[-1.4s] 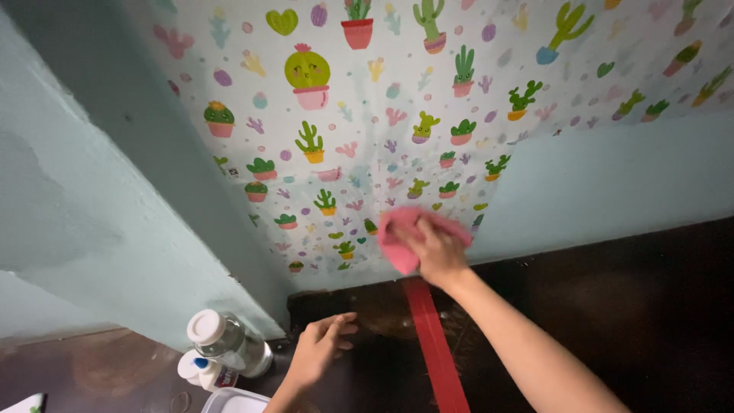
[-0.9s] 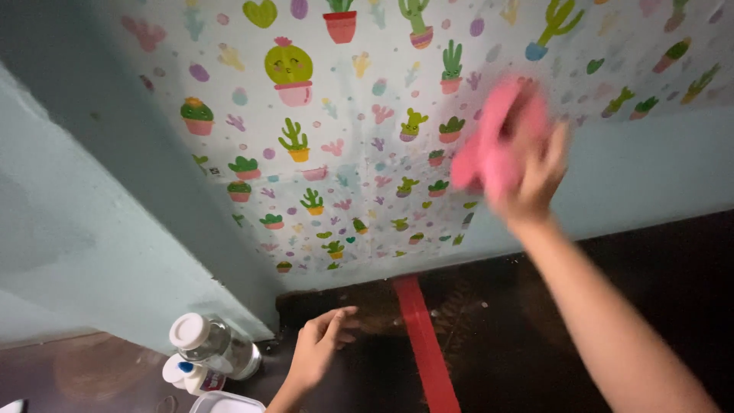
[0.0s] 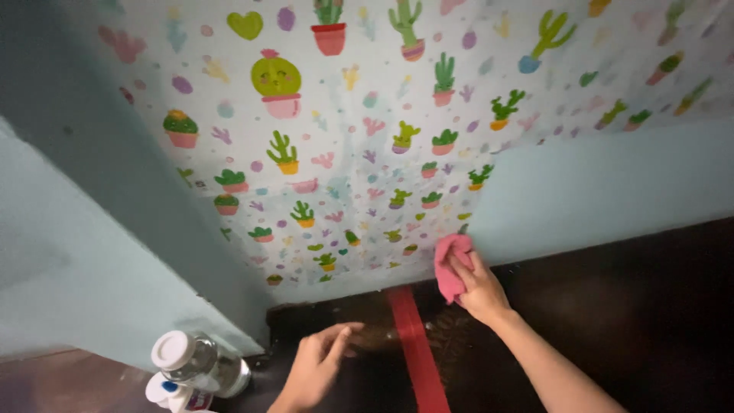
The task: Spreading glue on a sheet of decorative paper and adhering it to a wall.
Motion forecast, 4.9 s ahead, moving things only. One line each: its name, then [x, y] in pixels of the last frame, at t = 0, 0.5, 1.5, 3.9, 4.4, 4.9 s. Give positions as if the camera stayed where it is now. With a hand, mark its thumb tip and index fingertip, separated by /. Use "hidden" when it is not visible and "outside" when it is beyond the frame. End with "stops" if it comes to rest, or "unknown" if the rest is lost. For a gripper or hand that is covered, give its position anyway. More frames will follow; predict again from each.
pink cloth: [453, 264] [536, 134] [653, 98] [605, 231] [607, 245] [493, 246]
left hand: [346, 334]/[361, 329] [357, 325]/[368, 321] [375, 319]/[381, 304] unknown
right hand: [458, 294]/[449, 257] [514, 150]/[556, 110] [642, 106]/[681, 77] [593, 231]/[638, 218] [622, 245]/[635, 239] [476, 260]/[469, 236]

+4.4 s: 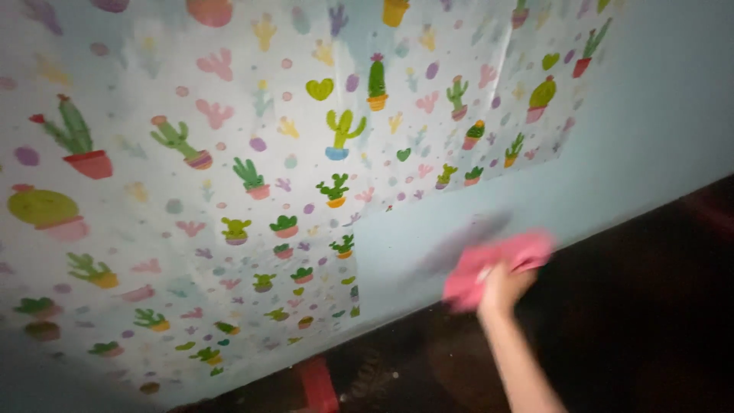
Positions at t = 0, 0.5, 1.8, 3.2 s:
pink cloth: [493, 266] [392, 291] [482, 252] outside
right hand: [505, 264]/[513, 257] [379, 309]/[366, 288] [485, 256]/[501, 227] [344, 374]/[352, 378]

